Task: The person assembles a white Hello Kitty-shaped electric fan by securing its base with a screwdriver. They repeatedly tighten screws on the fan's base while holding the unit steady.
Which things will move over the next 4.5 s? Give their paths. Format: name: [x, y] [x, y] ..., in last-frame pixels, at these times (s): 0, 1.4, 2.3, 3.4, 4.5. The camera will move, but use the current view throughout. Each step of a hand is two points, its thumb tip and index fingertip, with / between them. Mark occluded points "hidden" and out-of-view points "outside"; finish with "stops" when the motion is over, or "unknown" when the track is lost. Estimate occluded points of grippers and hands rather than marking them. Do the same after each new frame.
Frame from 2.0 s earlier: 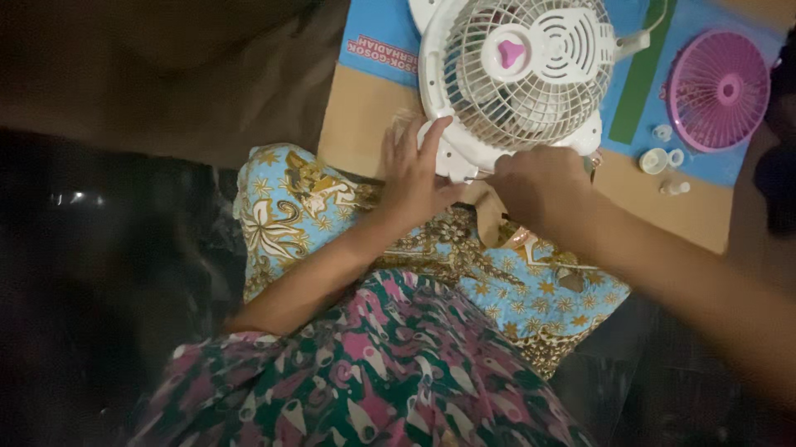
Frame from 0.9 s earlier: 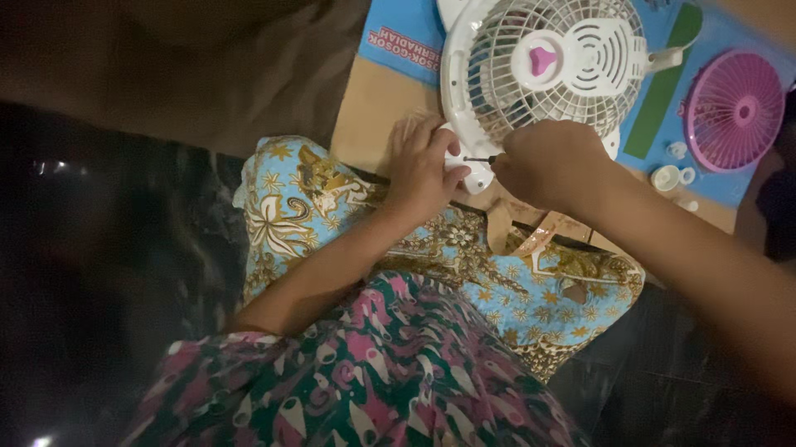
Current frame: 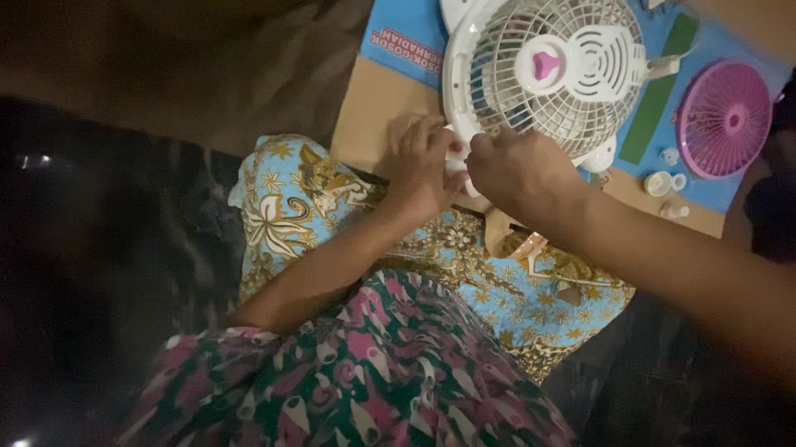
white Hello Kitty-shaped electric fan: [542, 78] [560, 75] [556, 77] [547, 79] [542, 83]
yellow-handled screwdriver: hidden hidden [522, 137] [492, 132] [446, 136]
left hand: [462, 176]/[455, 147] [491, 170]/[495, 153] [490, 169]/[498, 142] [440, 156]/[440, 132] [462, 152]/[469, 132]
right hand: [497, 179]/[495, 173] [492, 125]/[512, 127] [507, 155]/[525, 130] [510, 128]/[522, 117] [453, 136]/[465, 113]

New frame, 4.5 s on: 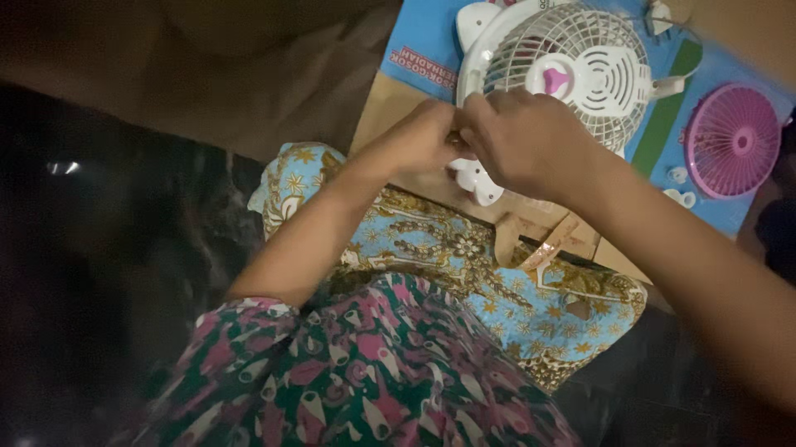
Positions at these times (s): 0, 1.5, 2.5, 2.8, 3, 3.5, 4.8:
white Hello Kitty-shaped electric fan: [553, 92] [572, 89] [580, 86] [575, 89] [572, 87] [573, 91] [579, 88]
yellow-handled screwdriver: [460, 138] [501, 129] hidden hidden hidden hidden hidden
left hand: [475, 156]/[482, 137] [490, 145]/[494, 125] [503, 155]/[497, 129] [495, 142]/[498, 125] [502, 140]/[493, 119] [486, 142]/[497, 125] [496, 158]/[505, 126]
right hand: [468, 137]/[479, 116] [540, 57]/[513, 95] [512, 72]/[508, 123] [554, 59]/[518, 99] [535, 59]/[497, 102] [539, 57]/[516, 114] [497, 99]/[499, 135]

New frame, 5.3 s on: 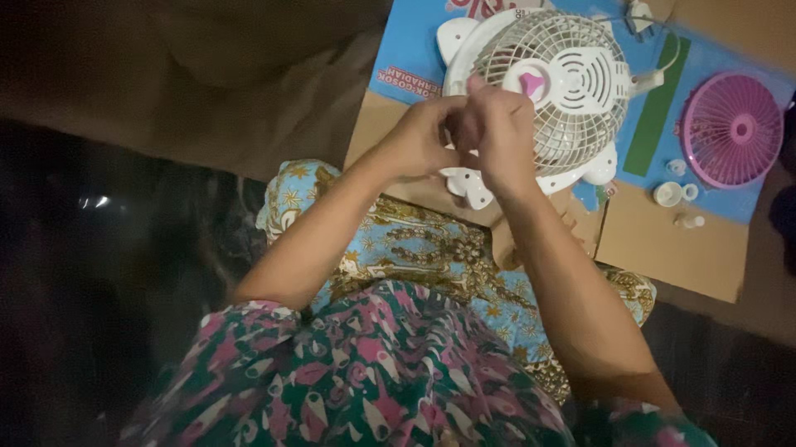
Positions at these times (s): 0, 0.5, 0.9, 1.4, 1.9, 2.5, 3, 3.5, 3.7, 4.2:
left hand: [474, 163]/[476, 128] [466, 163]/[469, 138] [467, 159]/[470, 144] [470, 167]/[477, 147] [472, 160]/[467, 143] [477, 155]/[469, 136] [472, 150]/[475, 132] [465, 157]/[463, 139] [478, 140]/[470, 130] [472, 157]/[466, 142]
right hand: [482, 84]/[482, 135] [487, 91]/[475, 112] [467, 81]/[491, 126] [472, 97]/[489, 138] [484, 90]/[475, 128] [483, 85]/[473, 114] [501, 91]/[487, 96] [477, 81]/[465, 100] [464, 89]/[460, 119] [480, 74]/[468, 102]

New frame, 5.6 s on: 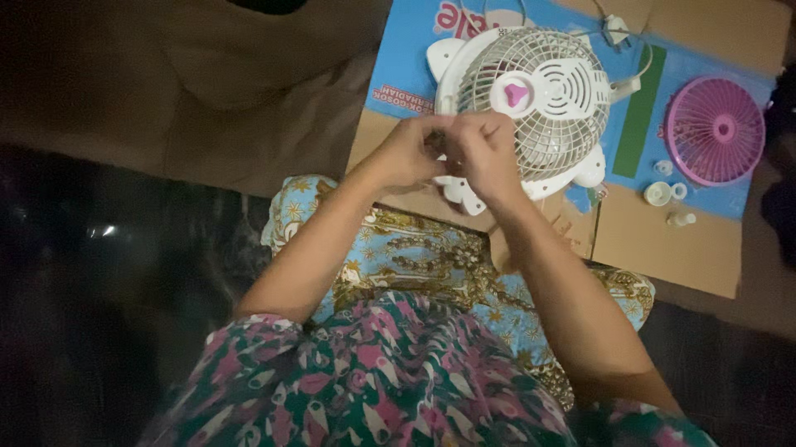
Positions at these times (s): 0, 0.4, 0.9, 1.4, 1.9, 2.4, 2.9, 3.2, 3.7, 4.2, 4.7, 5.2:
yellow-handled screwdriver: hidden hidden [459, 154] [472, 153] [485, 153] [498, 153] [496, 176] [490, 178] [469, 179] hidden hidden hidden
left hand: [456, 169]/[460, 150] [469, 162]/[468, 155] [455, 166]/[456, 152] [459, 170]/[464, 154] [465, 167]/[468, 151] [445, 180]/[440, 145] [442, 187]/[442, 161] [442, 192]/[439, 158] [450, 190]/[441, 151] [468, 181]/[467, 167] [465, 200]/[474, 177] [488, 189]/[491, 156]
right hand: [456, 123]/[456, 152] [469, 97]/[465, 123] [468, 107]/[460, 123] [469, 109]/[467, 142] [476, 121]/[495, 147] [548, 107]/[522, 133] [543, 141]/[525, 169] [525, 141]/[511, 175] [503, 131]/[484, 184] [475, 131]/[476, 77] [456, 157]/[458, 190] [492, 124]/[474, 161]

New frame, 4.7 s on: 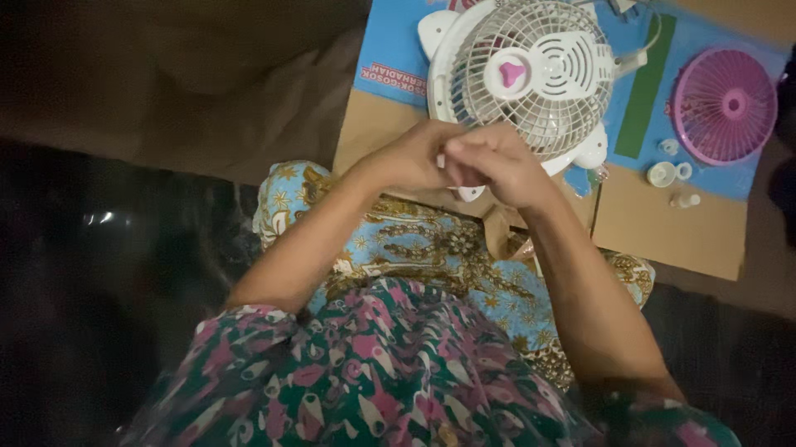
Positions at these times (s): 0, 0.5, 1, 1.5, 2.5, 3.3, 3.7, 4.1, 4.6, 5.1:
yellow-handled screwdriver: hidden hidden [472, 154] hidden hidden [488, 172] [488, 174] [476, 171] [478, 170] [471, 169]
left hand: [462, 186]/[471, 162] [486, 175]/[489, 140] [478, 174]/[482, 154] [505, 162]/[500, 142] [457, 172]/[468, 142] [454, 184]/[443, 117] stops
right hand: [451, 142]/[454, 177] [488, 106]/[470, 146] [504, 107]/[482, 137] [489, 121]/[481, 139] [455, 148]/[473, 144] [485, 175]/[515, 166] [486, 176]/[513, 165] [483, 180]/[499, 182] [481, 163]/[525, 179] [484, 172]/[476, 159]

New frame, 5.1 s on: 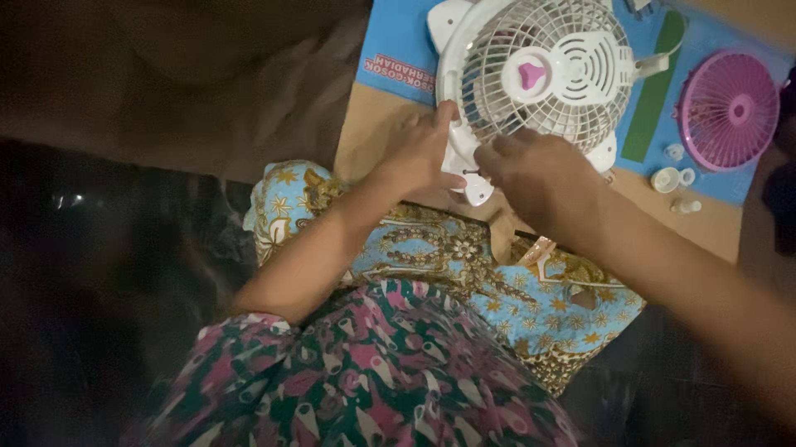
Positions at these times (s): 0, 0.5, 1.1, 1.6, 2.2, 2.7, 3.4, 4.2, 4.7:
white Hello Kitty-shaped electric fan: [532, 86] [537, 85] [537, 85] [534, 87] [537, 85] [534, 85] [548, 90] [542, 91] [535, 91]
yellow-handled screwdriver: [486, 171] [507, 161] [508, 148] hidden hidden [505, 169] [528, 190] [522, 189] [500, 181]
left hand: [459, 185]/[452, 115] [461, 184]/[459, 110] [483, 173]/[505, 162] [486, 177]/[493, 153] [491, 184]/[499, 162] [462, 194]/[457, 141] [466, 192]/[464, 170] [467, 187]/[462, 165] [464, 186]/[458, 156]
right hand: [500, 175]/[492, 161] [486, 162]/[516, 157] [473, 153]/[530, 156] [502, 164]/[520, 150] [497, 153]/[528, 175] [509, 164]/[536, 173] [528, 200]/[542, 195] [519, 199]/[543, 200] [519, 197]/[534, 202]

